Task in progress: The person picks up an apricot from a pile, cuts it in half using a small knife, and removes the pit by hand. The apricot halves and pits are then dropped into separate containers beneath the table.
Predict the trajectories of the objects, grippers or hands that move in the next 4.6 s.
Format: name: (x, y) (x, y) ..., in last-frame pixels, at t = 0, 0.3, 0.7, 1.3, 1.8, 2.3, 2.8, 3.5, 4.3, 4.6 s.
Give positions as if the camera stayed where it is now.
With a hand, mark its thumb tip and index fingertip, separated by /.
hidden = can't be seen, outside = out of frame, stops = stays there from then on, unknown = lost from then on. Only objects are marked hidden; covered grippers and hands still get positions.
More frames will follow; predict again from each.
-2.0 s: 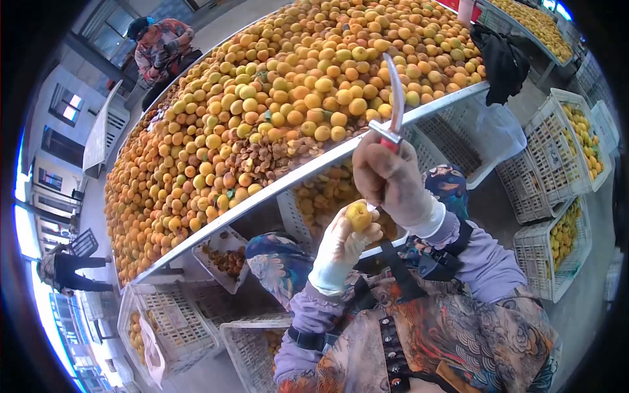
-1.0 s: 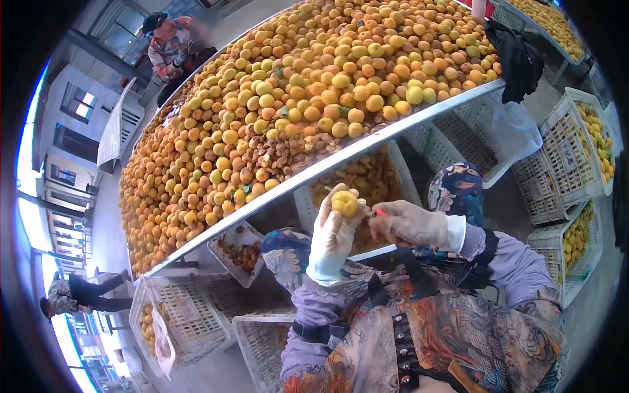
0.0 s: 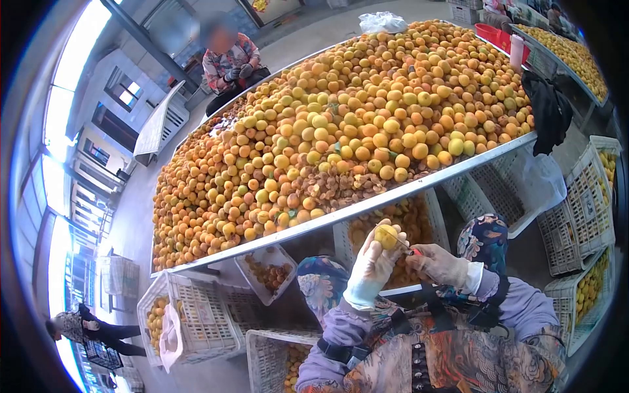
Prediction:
small curved knife with red handle: (413, 252) (415, 251) (416, 249) (422, 247) (422, 245) (421, 242) (423, 240) (429, 232) (451, 227) hidden
yellow apricot: (385, 237) (388, 238) (390, 235) (400, 233) (401, 231) (406, 228) (411, 228) (439, 224) (455, 219) (456, 220)
left hand: (374, 244)/(387, 222) (378, 244)/(390, 223) (379, 241)/(390, 221) (392, 241)/(398, 218) (403, 240)/(403, 216) (402, 231)/(409, 216) (401, 226)/(413, 217) (432, 222)/(442, 230) (448, 212)/(458, 218) (451, 211)/(461, 216)
right hand: (408, 258)/(411, 271) (410, 257)/(414, 268) (417, 254)/(416, 270) (421, 251)/(425, 267) (421, 248)/(422, 270) (419, 246)/(417, 262) (422, 246)/(419, 265) (429, 234)/(427, 261) (453, 230)/(447, 250) (460, 232)/(452, 249)

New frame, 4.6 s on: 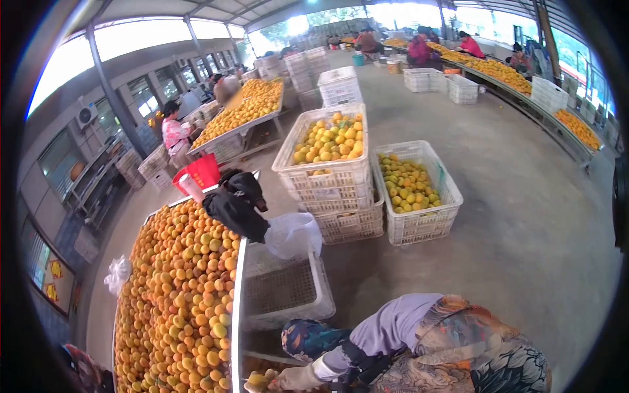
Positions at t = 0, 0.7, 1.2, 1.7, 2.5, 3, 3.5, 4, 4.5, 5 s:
small curved knife with red handle: hidden hidden hidden outside outside outside outside outside outside (236, 379)
yellow apricot: (257, 381) (256, 388) outside outside outside outside outside outside outside outside
left hand: (246, 385)/(256, 375) (251, 386)/(264, 377) outside/(260, 390) outside outside outside outside outside outside outside
right hand: (270, 379)/(284, 386) (283, 360)/(291, 369) (270, 380)/(276, 388) outside (251, 392)/outside outside outside outside outside (229, 386)/outside

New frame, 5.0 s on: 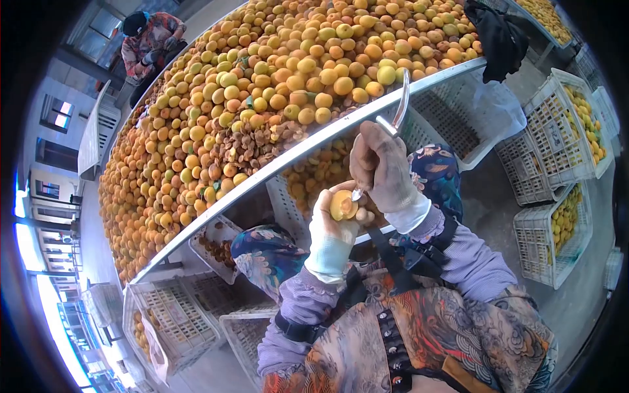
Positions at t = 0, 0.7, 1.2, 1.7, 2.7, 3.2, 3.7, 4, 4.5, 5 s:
small curved knife with red handle: (390, 132) (388, 126) (386, 119) (401, 84) (396, 92) (395, 92) (387, 93) (355, 129) (345, 172) (345, 184)
yellow apricot: (343, 205) (346, 182) (345, 175) (263, 126) hidden hidden hidden hidden hidden hidden
orange apricot: hidden hidden hidden hidden hidden (326, 74) (333, 73) (317, 125) (320, 161) (327, 167)
left hand: (319, 187)/(351, 185) (323, 167)/(354, 167) (339, 167)/(348, 154) (272, 116)/(276, 118) (234, 107)/(233, 108) (347, 94)/(346, 65) (343, 84)/(324, 58) (323, 136)/(308, 112) (325, 173)/(312, 145) (326, 173)/(321, 153)
right hand: (369, 127)/(371, 164) (376, 112)/(383, 138) (374, 105)/(376, 127) (384, 74)/(386, 93) (380, 86)/(382, 106) (382, 89)/(381, 103) (378, 93)/(371, 109) (357, 129)/(351, 153) (344, 178)/(348, 201) (344, 191)/(337, 202)

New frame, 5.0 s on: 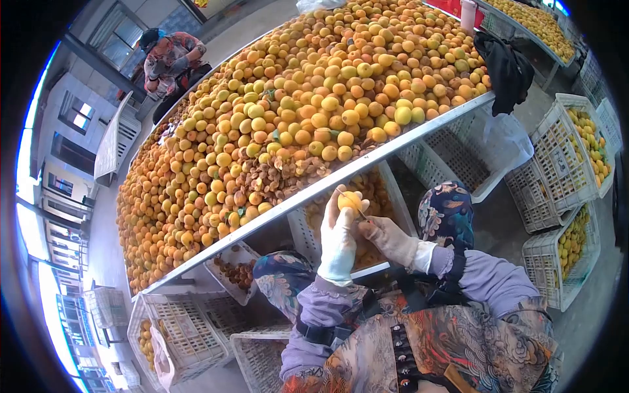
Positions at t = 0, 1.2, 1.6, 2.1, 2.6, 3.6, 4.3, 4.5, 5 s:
small curved knife with red handle: (365, 218) (360, 208) (358, 202) (352, 196) (342, 198) (374, 184) (371, 195) (375, 192) (367, 196)
orange apricot: (349, 203) (355, 207) (355, 208) (353, 203) (354, 206) (358, 209) (331, 215) (325, 223) (345, 227)
left hand: (349, 208)/(343, 189) (354, 208)/(354, 195) (353, 207)/(350, 197) (351, 197)/(360, 197) (339, 200)/(358, 202) (370, 207)/(357, 197) (305, 208)/(334, 200) (300, 214)/(331, 208) (362, 232)/(347, 213)
right hand: (363, 225)/(356, 234) (364, 219)/(364, 237) (362, 223)/(357, 234) (358, 216)/(357, 231) (356, 218)/(357, 240) (367, 186)/(358, 193) (364, 202)/(356, 209) (366, 200)/(360, 204) (358, 205)/(354, 203)

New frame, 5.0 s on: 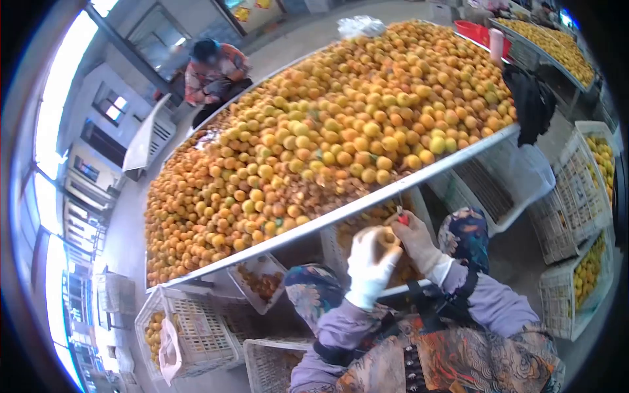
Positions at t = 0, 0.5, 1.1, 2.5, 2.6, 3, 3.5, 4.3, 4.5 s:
small curved knife with red handle: (402, 216) (395, 223) (432, 205) (456, 179) (456, 182) (450, 187) (446, 189) (431, 198) (428, 199)
orange apricot: (381, 242) (384, 241) (403, 253) (389, 232) (369, 208) (329, 185) (334, 177) hidden hidden
left hand: (396, 248)/(384, 229) (391, 248)/(384, 231) (409, 257)/(404, 238) (387, 224)/(391, 218) (364, 195)/(371, 194) (324, 172)/(333, 174) (332, 167)/(333, 167) (374, 155)/(351, 145) (371, 156)/(348, 144)
right hand: (392, 224)/(389, 222) (391, 233)/(394, 232) (415, 206)/(410, 219) (446, 172)/(442, 189) (446, 175)/(442, 191) (440, 182)/(435, 196) (436, 186)/(432, 200) (422, 201)/(424, 206) (419, 203)/(421, 207)

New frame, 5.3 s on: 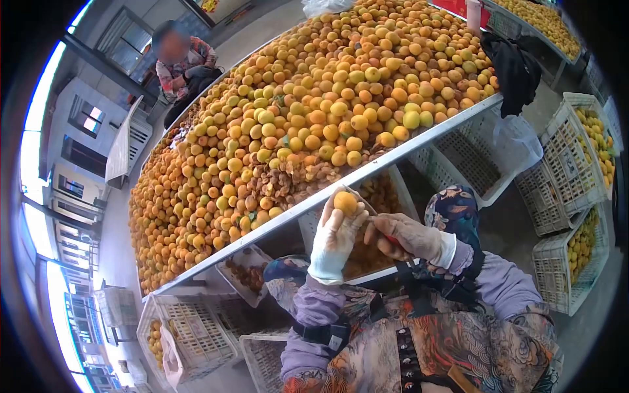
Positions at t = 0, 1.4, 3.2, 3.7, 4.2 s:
orange apricot: (345, 203) (355, 213) hidden hidden hidden
left hand: (338, 211)/(343, 190) (352, 216)/(354, 196) unknown
right hand: (380, 219)/(373, 242) (375, 231)/(373, 254) unknown

